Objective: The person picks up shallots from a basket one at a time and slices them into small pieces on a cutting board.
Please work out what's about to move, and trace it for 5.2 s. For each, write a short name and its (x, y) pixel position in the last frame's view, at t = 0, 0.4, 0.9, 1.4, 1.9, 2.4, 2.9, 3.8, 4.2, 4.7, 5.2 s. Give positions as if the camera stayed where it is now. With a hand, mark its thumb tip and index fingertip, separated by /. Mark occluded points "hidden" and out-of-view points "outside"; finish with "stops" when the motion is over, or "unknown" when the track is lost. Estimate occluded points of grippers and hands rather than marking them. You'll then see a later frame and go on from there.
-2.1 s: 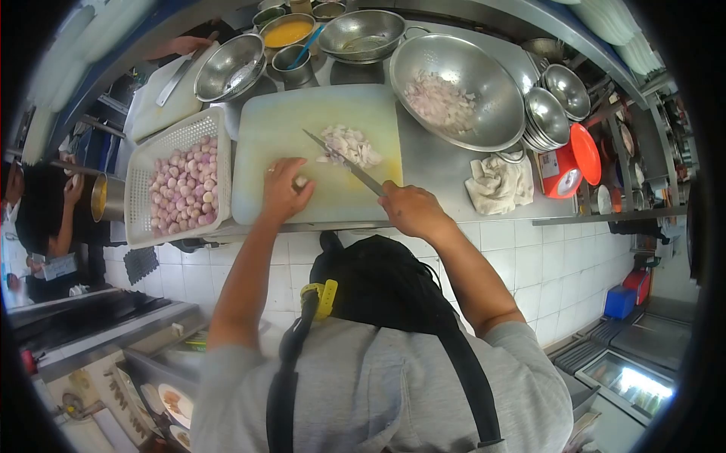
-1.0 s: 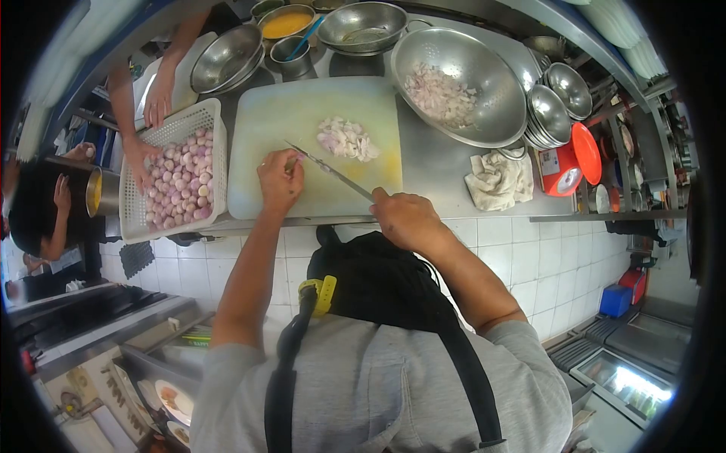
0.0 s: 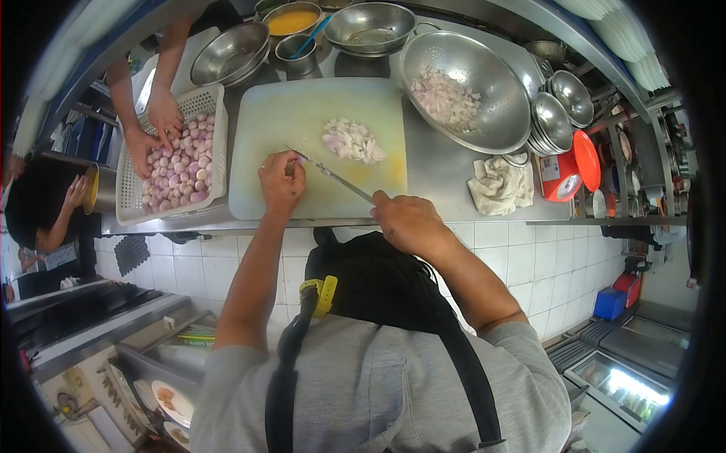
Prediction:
kitchen knife: (343, 181) (338, 179) (345, 177) (357, 182) (349, 178) (348, 178) (349, 181) (347, 180) (350, 181) (346, 180) (371, 154)
peeled shallot: (297, 157) (296, 159) (303, 154) (315, 155) (312, 154) (313, 156) (313, 157) (312, 157) (313, 158) (312, 159) (317, 137)
left hand: (296, 164)/(297, 157) (296, 164)/(295, 158) (306, 161)/(305, 155) (310, 158)/(314, 155) (309, 157)/(312, 154) (309, 159)/(312, 156) (309, 161)/(311, 159) (309, 161)/(310, 158) (308, 163)/(309, 159) (307, 165)/(308, 159) (313, 137)/(312, 128)
right hand: (377, 214)/(385, 208) (375, 210)/(384, 206) (377, 206)/(387, 203) (391, 219)/(397, 214) (383, 215)/(389, 209) (382, 211)/(384, 205) (384, 217)/(389, 210) (377, 212)/(384, 206) (383, 216)/(390, 209) (377, 212)/(384, 207) (397, 196)/(406, 197)

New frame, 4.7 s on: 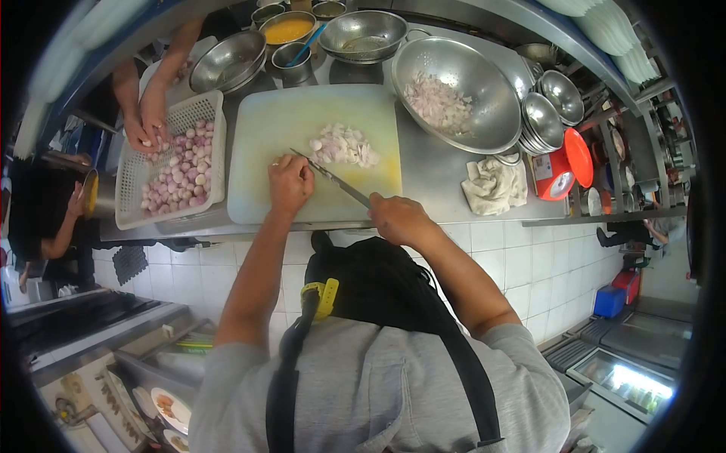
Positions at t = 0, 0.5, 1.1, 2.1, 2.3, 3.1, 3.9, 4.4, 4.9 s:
kitchen knife: (341, 183) (365, 158) (354, 172) stops
peeled shallot: (309, 164) (313, 142) (312, 161) stops
left hand: (304, 170)/(305, 164) (310, 143)/(308, 134) (313, 163)/(312, 157) (310, 160)/(314, 156) (311, 161)/(315, 156) (310, 162)/(313, 158) (313, 163)/(313, 155) stops
right hand: (372, 214)/(380, 209) (392, 197)/(401, 198) (382, 203)/(391, 200) (388, 210)/(391, 205) (385, 206)/(388, 201) (382, 211)/(388, 207) (379, 207)/(386, 204) stops

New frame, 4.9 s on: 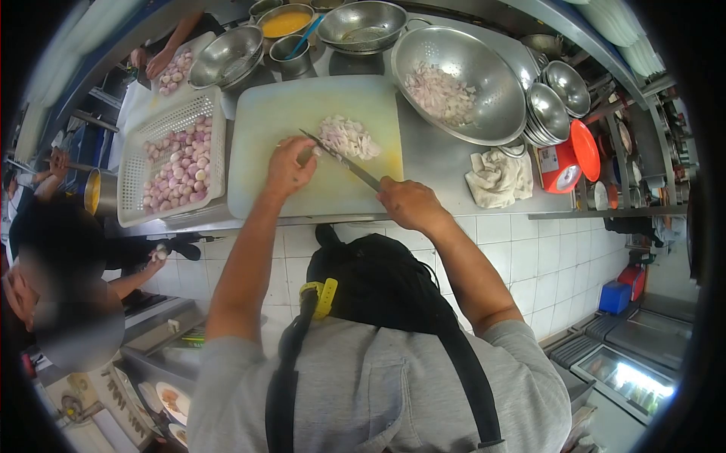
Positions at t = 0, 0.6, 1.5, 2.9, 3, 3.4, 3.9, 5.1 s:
kitchen knife: (352, 166) (353, 166) (356, 174) (349, 170) (351, 170) (361, 167) (364, 157) (356, 168)

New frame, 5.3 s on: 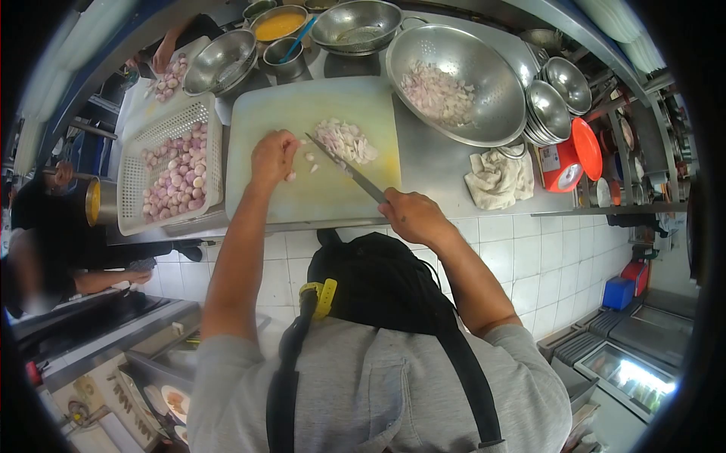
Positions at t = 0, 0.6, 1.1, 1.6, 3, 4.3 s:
peeled shallot: (297, 143) (315, 156) (313, 157) (319, 157) (303, 161) (305, 159)
left hand: (292, 144)/(293, 140) (311, 158)/(313, 155) (310, 161)/(312, 157) (315, 162)/(316, 158) (299, 164)/(302, 161) (300, 162)/(303, 158)

